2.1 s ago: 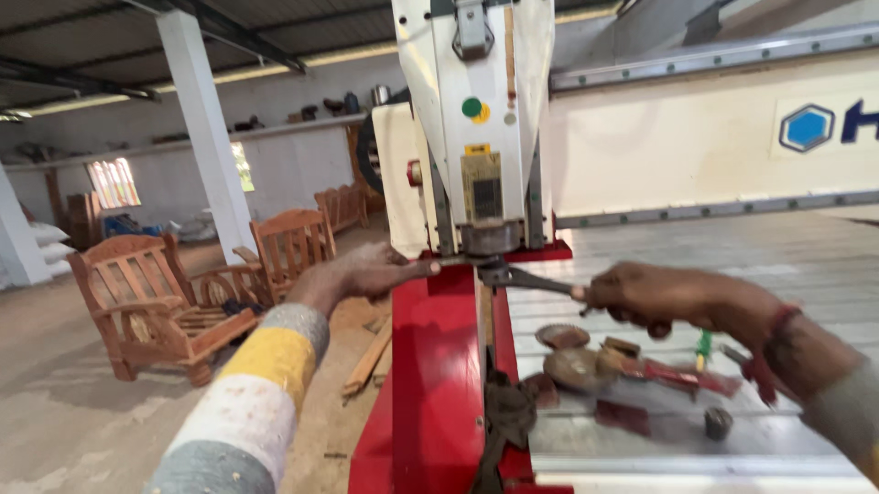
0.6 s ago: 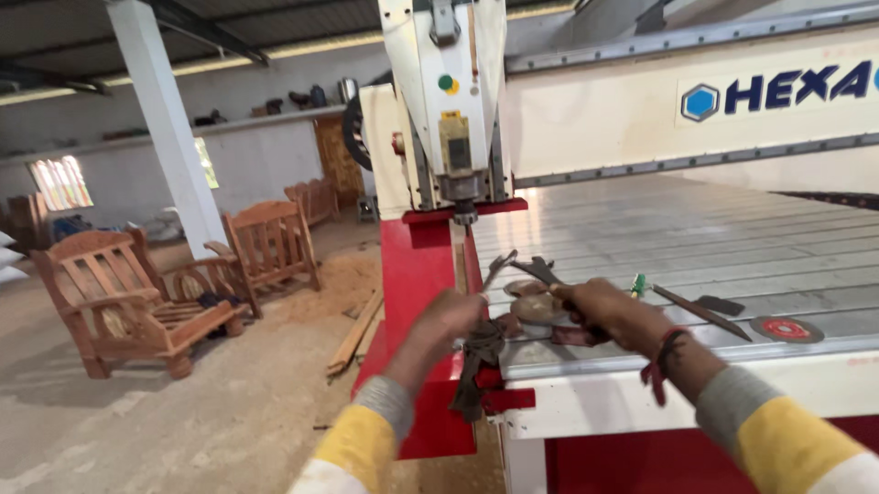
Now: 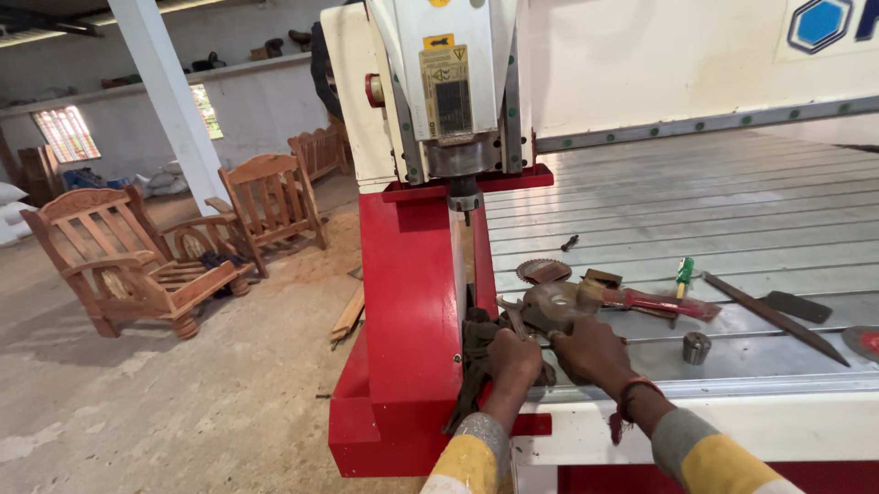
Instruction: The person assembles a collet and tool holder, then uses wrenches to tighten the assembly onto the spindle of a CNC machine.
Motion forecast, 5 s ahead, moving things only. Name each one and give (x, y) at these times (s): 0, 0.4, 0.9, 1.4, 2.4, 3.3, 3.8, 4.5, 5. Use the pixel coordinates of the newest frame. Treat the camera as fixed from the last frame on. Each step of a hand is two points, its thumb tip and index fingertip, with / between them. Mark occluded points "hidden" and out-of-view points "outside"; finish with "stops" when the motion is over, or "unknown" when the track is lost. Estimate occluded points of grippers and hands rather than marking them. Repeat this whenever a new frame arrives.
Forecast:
silver open-ended wrench: (519, 329) (543, 332) (543, 332) (543, 332) (543, 332) (543, 332) (544, 347) (540, 316) (441, 315)
black collet spanner: (556, 329) (556, 322) hidden hidden (561, 316) (561, 316) (569, 341) (574, 312) (587, 316)
steel collet nut: (466, 200) (466, 200) (472, 202) (478, 203) (470, 208) (474, 223) (468, 209) stops
left hand: (531, 338)/(521, 345) (478, 267)/(477, 268) (462, 181)/(467, 190) (472, 184)/(477, 184) (479, 187)/(473, 188) (467, 200)/(470, 204) (562, 351)/(536, 358) (547, 323)/(540, 328) (432, 344)/(434, 320)
right hand: (552, 334)/(570, 350) (542, 307)/(554, 317) (494, 187)/(471, 193) (497, 192)/(474, 196) (482, 192)/(463, 195) (475, 259)/(482, 255) (564, 350)/(581, 344) (577, 321)/(585, 325) (576, 327)/(591, 316)

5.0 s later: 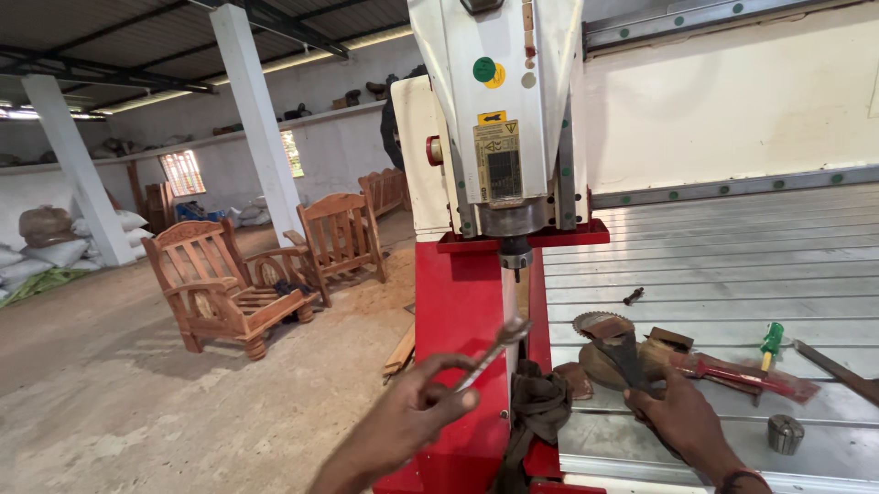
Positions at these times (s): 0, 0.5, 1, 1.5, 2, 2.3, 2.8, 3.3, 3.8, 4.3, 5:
silver open-ended wrench: (474, 373) (383, 289) (467, 270) (441, 277) (459, 283) (413, 319) (466, 296) (509, 304) (480, 282) (439, 258) (430, 250)
black collet spanner: (637, 384) (636, 377) (634, 379) (634, 385) (632, 385) (631, 386) (633, 388) (651, 392) (642, 389) (643, 390) (582, 293)
left hand: (467, 396)/(471, 370) (418, 284)/(424, 280) (525, 250)/(511, 255) (509, 254)/(492, 254) (511, 254)/(502, 262) (442, 309)/(437, 316) (477, 311)/(470, 324) (490, 290)/(480, 298) (459, 282)/(455, 288) (445, 260)/(463, 237) (449, 252)/(474, 228)
right hand: (628, 392)/(646, 381) (628, 389)/(644, 378) (628, 391)/(641, 382) (628, 392)/(643, 380) (626, 392)/(643, 383) (625, 393)/(640, 382) (623, 393)/(639, 379) (626, 392)/(641, 375) (622, 393)/(637, 376) (626, 382)/(628, 373) (612, 290)/(600, 282)

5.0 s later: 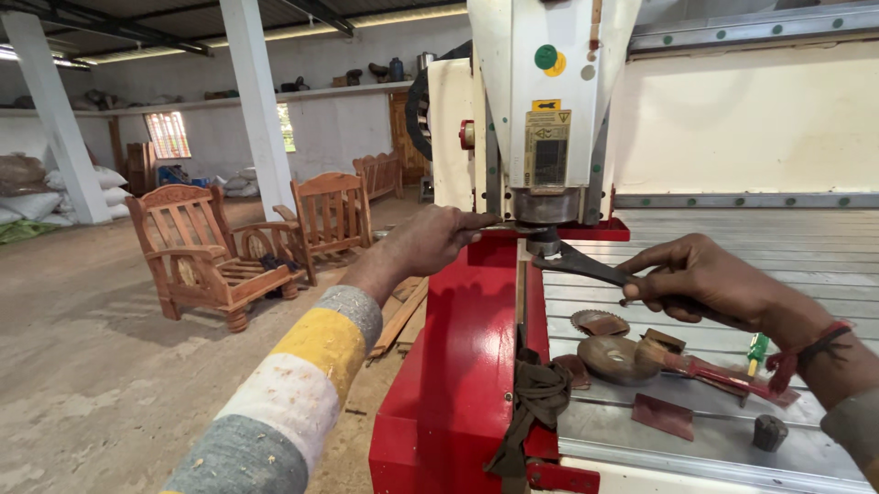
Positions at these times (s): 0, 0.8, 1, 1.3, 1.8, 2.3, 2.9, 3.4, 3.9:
silver open-ended wrench: (474, 228) (472, 233) (473, 232) (472, 232) (471, 230) (475, 236) (475, 237) (468, 249) (467, 244)
black collet spanner: (625, 280) (632, 269) (636, 265) (643, 267) (638, 271) (635, 278) (616, 280) (602, 288) (595, 301)
left hand: (474, 236)/(500, 215) (475, 240)/(497, 220) (475, 241)/(496, 223) (475, 240)/(496, 222) (476, 239)/(497, 221) (475, 243)/(496, 226) (469, 245)/(488, 232) (483, 262)/(481, 256) (480, 255)/(483, 244)
right hand: (631, 287)/(617, 280) (635, 270)/(626, 274) (638, 267)/(628, 270) (646, 270)/(637, 270) (639, 274)/(629, 277) (633, 275)/(623, 284) (610, 280)/(610, 295) (585, 287)/(590, 301) (585, 296)/(582, 309)

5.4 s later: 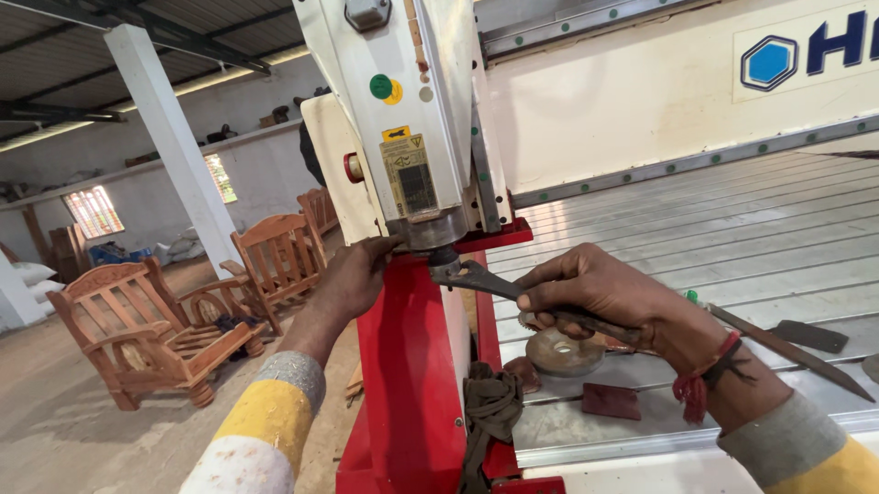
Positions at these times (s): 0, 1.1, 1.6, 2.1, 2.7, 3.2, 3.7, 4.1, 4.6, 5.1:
silver open-ended wrench: (382, 250) (376, 259) (375, 263) (363, 276) (430, 255) (442, 301) (404, 311) (381, 316) (523, 423) (526, 378)
black collet spanner: (529, 296) (526, 294) (527, 288) (525, 287) (445, 307) (459, 364) (555, 393) (561, 398) (560, 412) (566, 418)
steel collet nut: (445, 270) (445, 270) (445, 270) (445, 270) (447, 267) (442, 277) (437, 288) stops
left hand: (384, 257)/(398, 237) (374, 269)/(384, 251) (400, 255)/(378, 270) (407, 256)/(365, 286) (426, 277)/(418, 272) (452, 274)/(453, 280) (426, 291)/(421, 302) (400, 296)/(393, 306) (534, 410)/(531, 406) (511, 399)/(509, 394)
right hand: (525, 300)/(510, 301) (519, 294)/(507, 296) (522, 291)/(499, 283) (520, 284)/(517, 297) (440, 302)/(433, 321) (465, 378)/(445, 392) (548, 383)/(554, 394) (549, 386)/(558, 380) (558, 377)/(562, 371) (563, 379)/(567, 376)

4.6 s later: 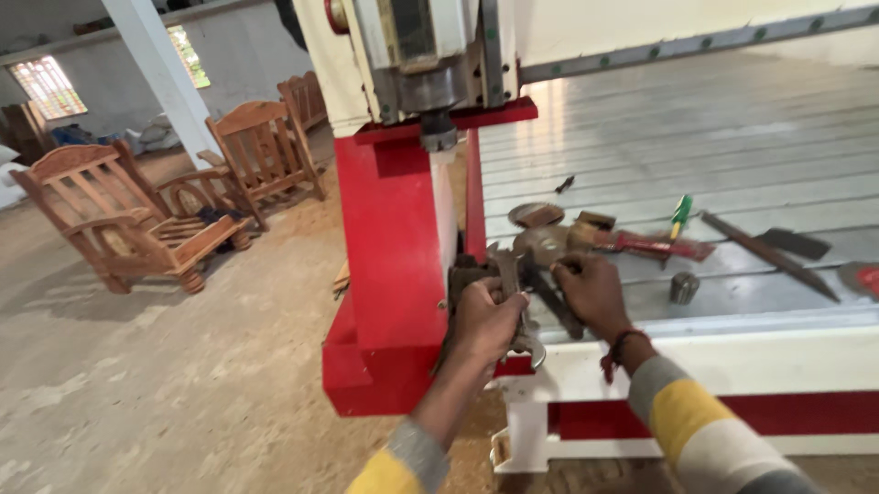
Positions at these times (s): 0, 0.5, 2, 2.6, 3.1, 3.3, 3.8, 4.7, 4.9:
silver open-ended wrench: (518, 302) (520, 267) stops
steel collet nut: (439, 139) (439, 139) (446, 127) (437, 109) (452, 127) (456, 126) (462, 121) (451, 126) (462, 181)
left hand: (531, 290)/(527, 287) (505, 284)/(503, 280) (561, 290)/(531, 287) (547, 295)/(527, 283) (534, 284)/(527, 286) (477, 264)/(496, 271) (470, 111)/(468, 118) (464, 116)/(457, 125) (463, 117)/(452, 122)
right hand: (554, 266)/(559, 262) (560, 268)/(563, 267) (483, 132)/(453, 128) (482, 112)/(440, 115) (490, 117)/(452, 125) (491, 121)/(460, 127) (489, 124)/(465, 131) (480, 130)/(461, 134) (481, 155)/(455, 166)

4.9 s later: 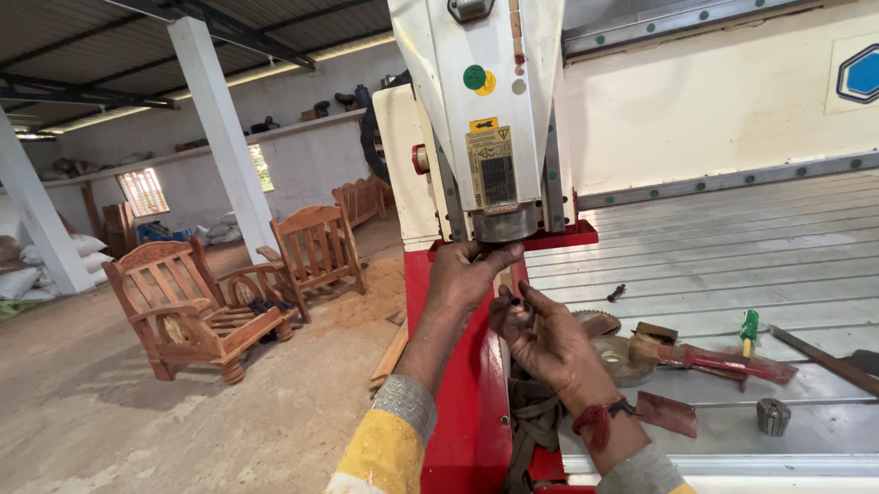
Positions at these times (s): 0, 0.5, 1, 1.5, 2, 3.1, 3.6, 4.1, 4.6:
steel collet nut: (519, 310) (628, 369) (755, 391) (703, 398) (695, 400) (676, 396) (724, 420) (727, 425) (730, 425)
small router bit: hidden hidden hidden (689, 388) (668, 372) (705, 424) hidden hidden hidden
slotted steel collet: (772, 416) (772, 416) hidden hidden hidden (754, 404) (749, 399) (783, 400) (778, 403)
left hand: (517, 251)/(506, 252) (514, 296)/(517, 305) (689, 424)/(702, 413) (682, 387)/(685, 383) (687, 391)/(682, 383) (695, 399)/(680, 375) (715, 399)/(707, 410) (724, 407)/(711, 406) (752, 452)/(721, 415)
right hand: (531, 280)/(508, 290) (638, 354)/(614, 345) (747, 398)/(727, 371) (692, 419)/(693, 376) (685, 419)/(687, 377) (744, 423)/(762, 391) (745, 419)/(747, 383) (769, 417)/(774, 383) (734, 312)/(731, 278)

